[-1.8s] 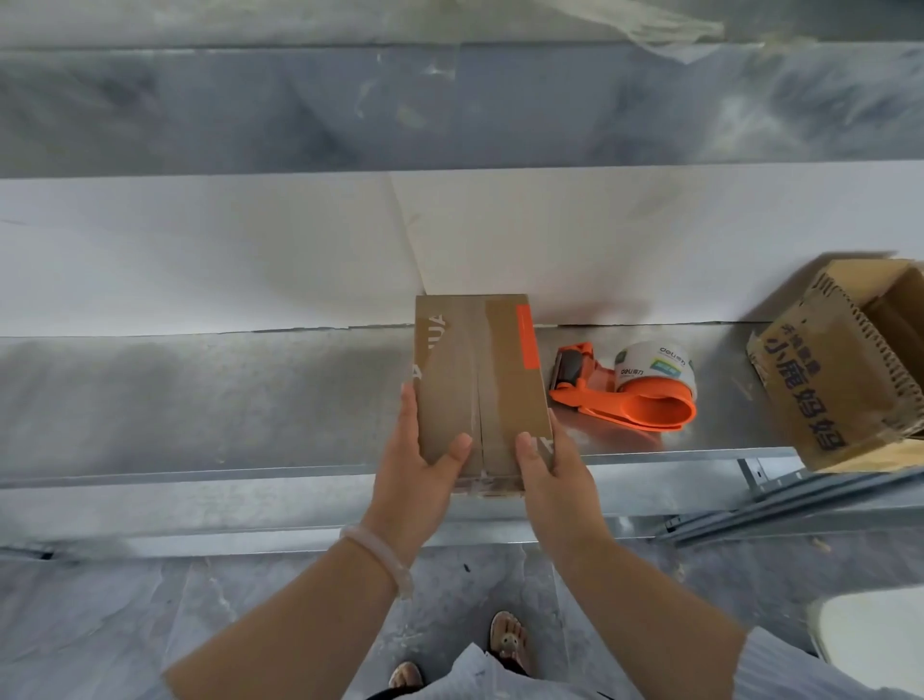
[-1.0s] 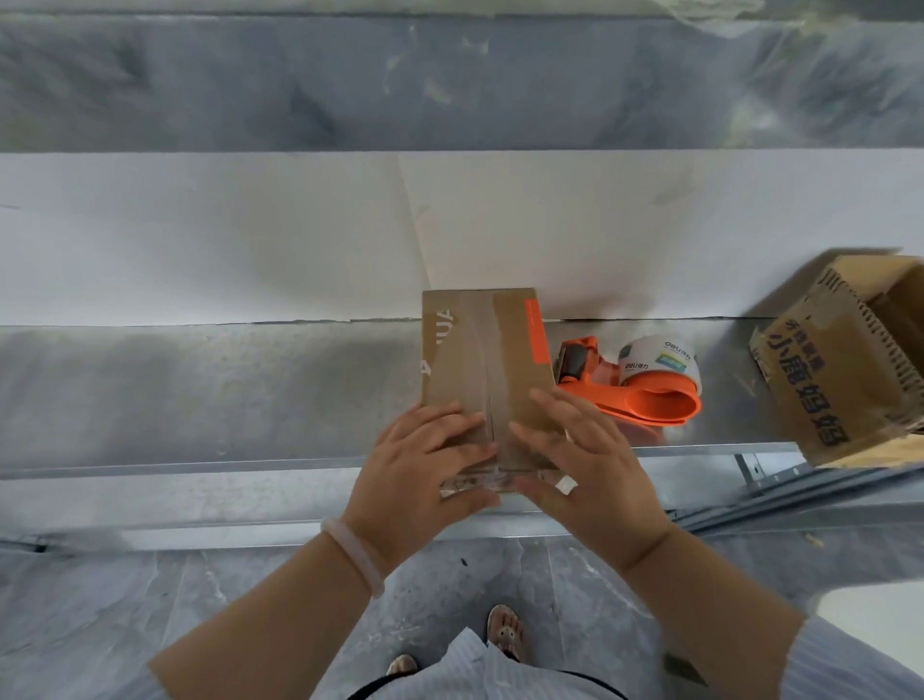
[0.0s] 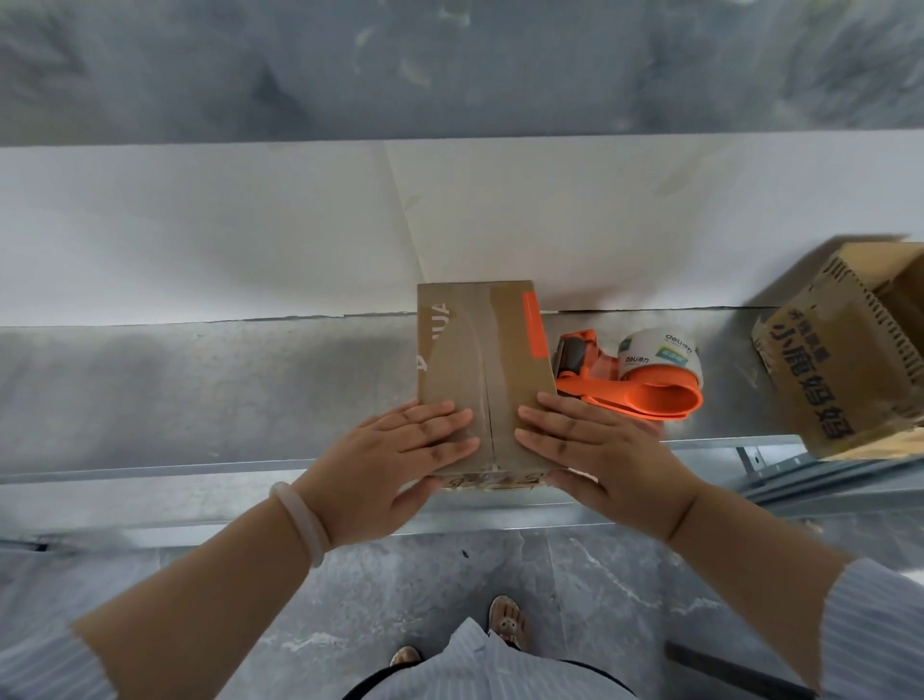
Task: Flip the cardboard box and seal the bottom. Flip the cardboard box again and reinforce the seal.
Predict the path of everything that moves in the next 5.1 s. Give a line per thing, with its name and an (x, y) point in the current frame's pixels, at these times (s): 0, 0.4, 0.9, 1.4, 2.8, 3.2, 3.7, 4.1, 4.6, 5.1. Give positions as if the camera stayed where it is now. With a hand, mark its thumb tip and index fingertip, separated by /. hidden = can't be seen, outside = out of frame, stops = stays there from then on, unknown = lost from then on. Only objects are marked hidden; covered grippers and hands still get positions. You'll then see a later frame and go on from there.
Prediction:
brown cardboard box with orange label: (482, 380) (482, 379) (481, 379) (482, 380) (430, 417) (457, 398) (473, 392) stops
orange tape dispenser: (632, 375) (632, 375) (632, 375) (632, 375) (632, 375) (632, 375) (628, 377) (620, 391) (671, 368) (662, 373)
left hand: (444, 475)/(474, 434) (482, 469)/(485, 449) (449, 466)/(465, 432) (448, 437)/(407, 381) (377, 452)/(370, 388) (457, 477)/(424, 400) (462, 451)/(428, 383) (541, 416)/(544, 390) (697, 382)/(699, 383) (638, 396)/(659, 390)
right hand: (540, 466)/(517, 423) (515, 462)/(504, 439) (539, 459)/(523, 404) (524, 431)/(537, 384) (512, 417)/(492, 371) (469, 485)/(465, 398) (656, 401)/(686, 323) (639, 422)/(667, 376) (673, 443)/(711, 398) (729, 374)/(666, 362)

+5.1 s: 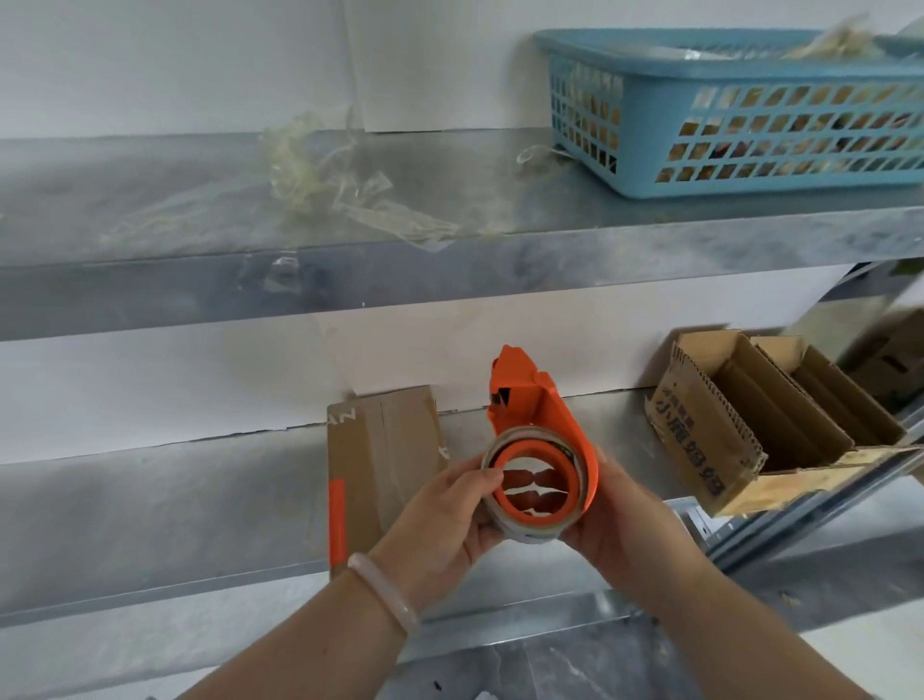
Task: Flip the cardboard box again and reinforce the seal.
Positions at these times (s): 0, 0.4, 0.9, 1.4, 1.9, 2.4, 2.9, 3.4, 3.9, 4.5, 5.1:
orange tape dispenser: (537, 450) (526, 453) (493, 508) (497, 524) (506, 536) (523, 535) (538, 534) (551, 533) (568, 543) (509, 556) (553, 549)
left hand: (506, 471)/(531, 465) (413, 405)/(472, 430) (429, 442)/(448, 466) (414, 452)/(431, 473) (356, 486)/(381, 499) unknown
right hand: (578, 445)/(539, 441) (568, 499)/(540, 403) (540, 571)/(505, 454) (543, 583)/(493, 476) (553, 574)/(496, 475) unknown

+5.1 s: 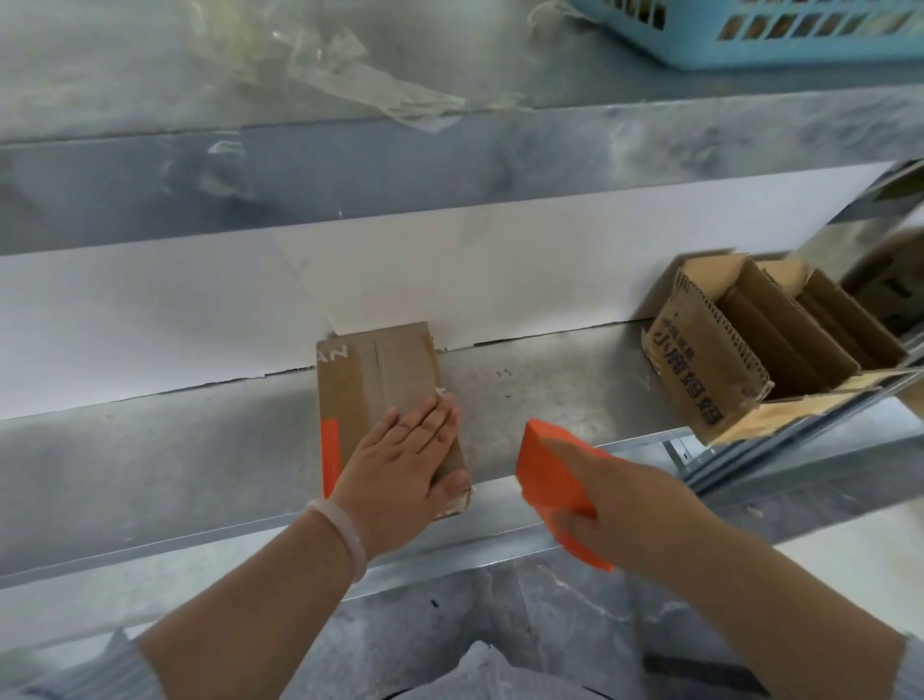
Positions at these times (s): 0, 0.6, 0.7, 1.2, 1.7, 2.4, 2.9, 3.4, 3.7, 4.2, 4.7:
brown cardboard box with orange label: (387, 413) (386, 412) (386, 409) (390, 424) (389, 422) (394, 420) (394, 417) (393, 420) (398, 420) (415, 443) (397, 456)
orange tape dispenser: (560, 488) (540, 371) (536, 373) (533, 380) stops
left hand: (466, 463)/(454, 409) (468, 467)/(454, 412) (472, 469)/(458, 406) (370, 438)/(329, 398) (344, 463)/(317, 427) (370, 506)/(350, 435) (373, 506)/(350, 433) (333, 503)/(322, 432) (340, 464)/(329, 436) (320, 485)/(305, 451) (319, 456)/(295, 411)
right hand: (552, 491)/(540, 417) (567, 416)/(525, 376) (551, 433)/(523, 395) (499, 439)/(495, 398) (454, 442)/(436, 432) (415, 492)/(451, 413) (422, 495)/(446, 409) (442, 469)/(439, 428) (457, 446)/(438, 433) (495, 423)/(472, 444) (450, 415)/(471, 369)

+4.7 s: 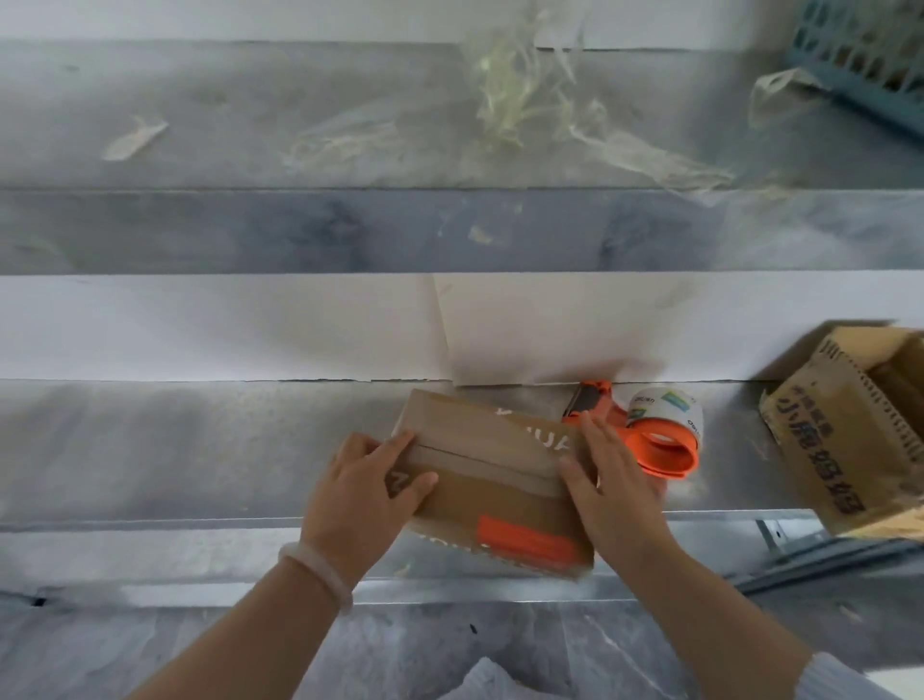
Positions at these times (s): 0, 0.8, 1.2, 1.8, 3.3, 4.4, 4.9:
brown cardboard box with orange label: (491, 481) (487, 474) (483, 472) (326, 466) outside outside outside
left hand: (430, 471)/(410, 421) (446, 471)/(409, 408) (435, 474)/(403, 423) (242, 518)/(157, 470) outside outside outside/(56, 488)
right hand: (560, 453)/(583, 409) (537, 460)/(562, 398) (541, 469)/(568, 408) (369, 451)/(371, 370) outside outside outside/(75, 519)

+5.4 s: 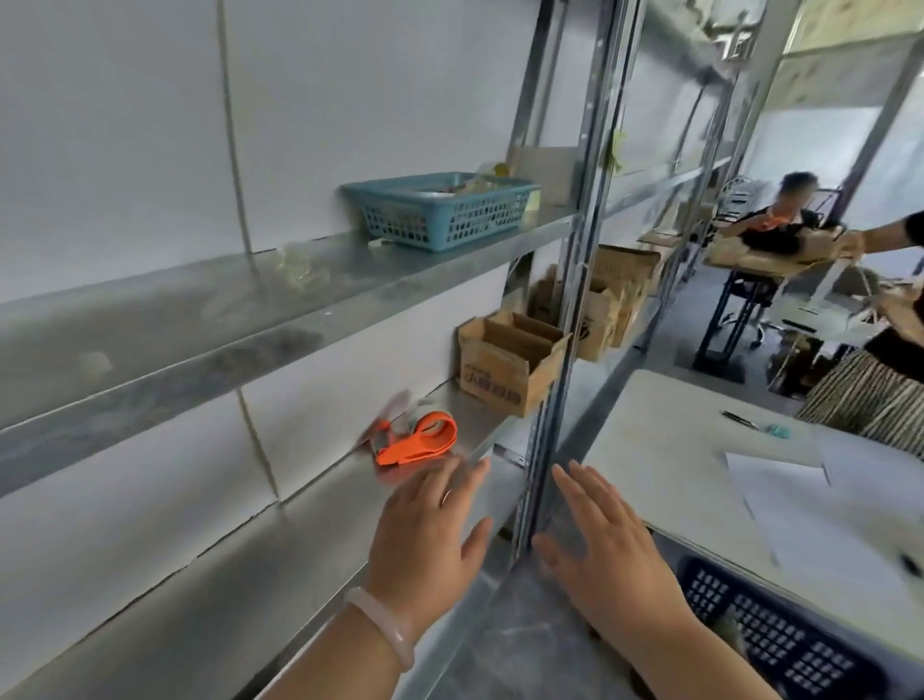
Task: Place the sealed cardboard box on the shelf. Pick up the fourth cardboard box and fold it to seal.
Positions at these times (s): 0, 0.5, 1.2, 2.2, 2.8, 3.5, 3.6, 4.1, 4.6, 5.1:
cardboard box with blue Chinese lettering: (505, 364) (505, 364) (511, 356) (493, 337) (364, 474) (344, 487) (342, 487) (345, 492) (359, 475) (359, 473)
left hand: (487, 518)/(482, 460) (505, 383)/(500, 355) (511, 354)/(498, 339) (444, 341)/(433, 326) (303, 510)/(307, 481) (335, 522)/(302, 517) (321, 519)/(312, 515) (309, 527)/(281, 490) (320, 501)/(306, 492) (325, 501)/(320, 480)
right hand: (533, 525)/(558, 451) (536, 385)/(555, 356) (540, 367)/(542, 370) (549, 327)/(535, 317) (415, 434)/(393, 431) (389, 479)/(370, 473) (383, 472)/(372, 474) (378, 465)/(352, 447) (398, 438)/(372, 422) (440, 442)/(422, 413)

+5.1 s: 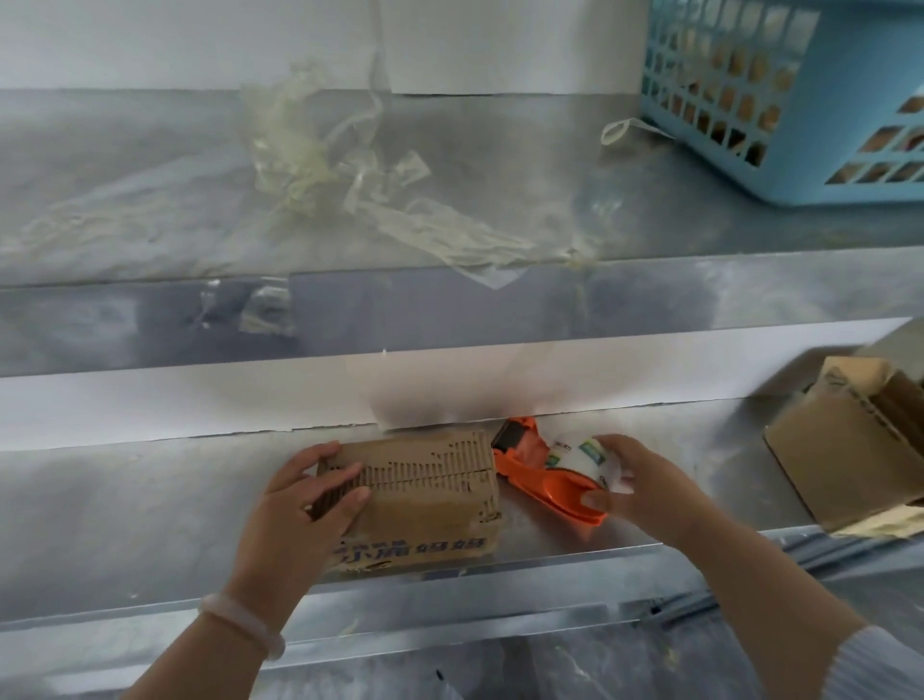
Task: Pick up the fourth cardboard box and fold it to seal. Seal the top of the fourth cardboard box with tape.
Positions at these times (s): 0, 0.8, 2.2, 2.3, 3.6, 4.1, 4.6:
orange tape dispenser: (559, 471) (484, 443) (498, 456) (488, 446) (414, 464) (443, 459) (498, 447)
cardboard box with blue Chinese lettering: (410, 499) (442, 527) (445, 507) (443, 506) (446, 524) stops
left hand: (366, 493)/(364, 472) (425, 498)/(426, 482) (401, 489)/(392, 444) (397, 486)/(397, 459) (346, 428)/(363, 429) (353, 429)/(361, 431) (315, 431)/(324, 433)
right hand: (577, 510)/(588, 444) (520, 522)/(534, 465) (576, 473)/(534, 394) (546, 459)/(520, 386) (474, 463)/(434, 411) (491, 461)/(445, 408) (553, 442)/(488, 398)

